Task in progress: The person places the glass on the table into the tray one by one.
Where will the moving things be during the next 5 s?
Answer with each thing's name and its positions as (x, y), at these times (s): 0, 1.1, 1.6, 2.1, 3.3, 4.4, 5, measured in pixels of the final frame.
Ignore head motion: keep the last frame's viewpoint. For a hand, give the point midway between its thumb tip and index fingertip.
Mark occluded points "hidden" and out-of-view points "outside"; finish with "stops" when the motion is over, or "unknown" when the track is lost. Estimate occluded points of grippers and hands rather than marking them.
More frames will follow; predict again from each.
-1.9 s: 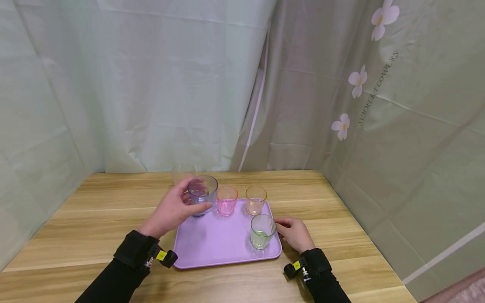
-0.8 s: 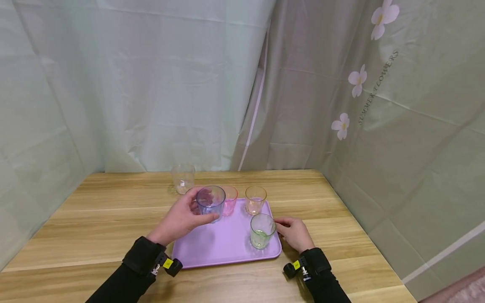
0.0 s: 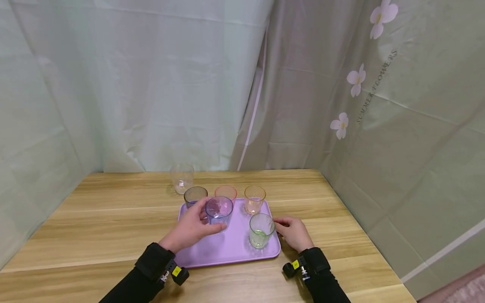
blue glass: (219, 212) (226, 226) stops
left hand: (213, 214) (220, 228) (221, 228) (221, 229) (219, 217) (208, 208) (198, 202)

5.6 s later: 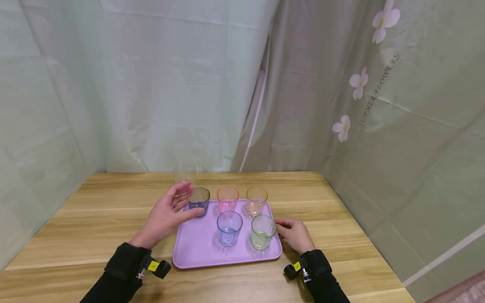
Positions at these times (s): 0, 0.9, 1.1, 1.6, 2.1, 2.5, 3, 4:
left hand: (187, 197) (169, 192) (165, 192) (159, 191) (155, 189) (153, 187) (151, 184) (157, 183)

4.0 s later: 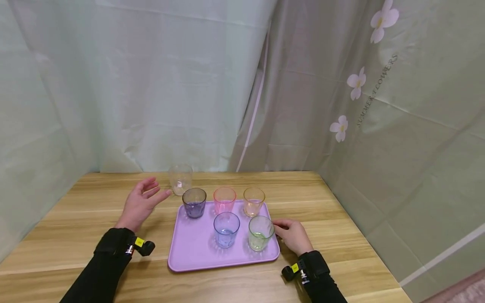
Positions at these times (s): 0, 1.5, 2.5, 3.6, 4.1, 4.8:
left hand: (152, 184) (158, 180) (164, 179) (168, 178) stops

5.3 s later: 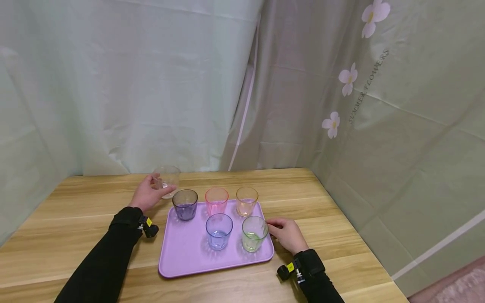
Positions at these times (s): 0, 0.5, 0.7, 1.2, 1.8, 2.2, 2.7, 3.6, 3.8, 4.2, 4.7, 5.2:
clear glass: (167, 181) (163, 180) (162, 179) (159, 177) (155, 176) (155, 176) (154, 177) (156, 180) (156, 180) (155, 184) (155, 188) (157, 191)
left hand: (157, 181) (154, 179) (152, 179) (150, 176) (146, 175) (146, 176) (145, 177) (147, 180) (147, 181) (146, 184) (148, 188) (149, 191)

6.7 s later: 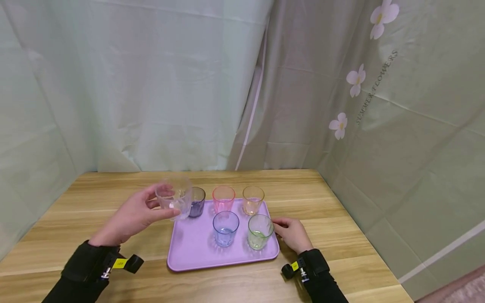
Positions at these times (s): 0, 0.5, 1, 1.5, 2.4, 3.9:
clear glass: (175, 199) (181, 205) (187, 213) (189, 222) (192, 229) (193, 231)
left hand: (168, 199) (174, 206) (180, 213) (182, 225) (184, 232) (177, 228)

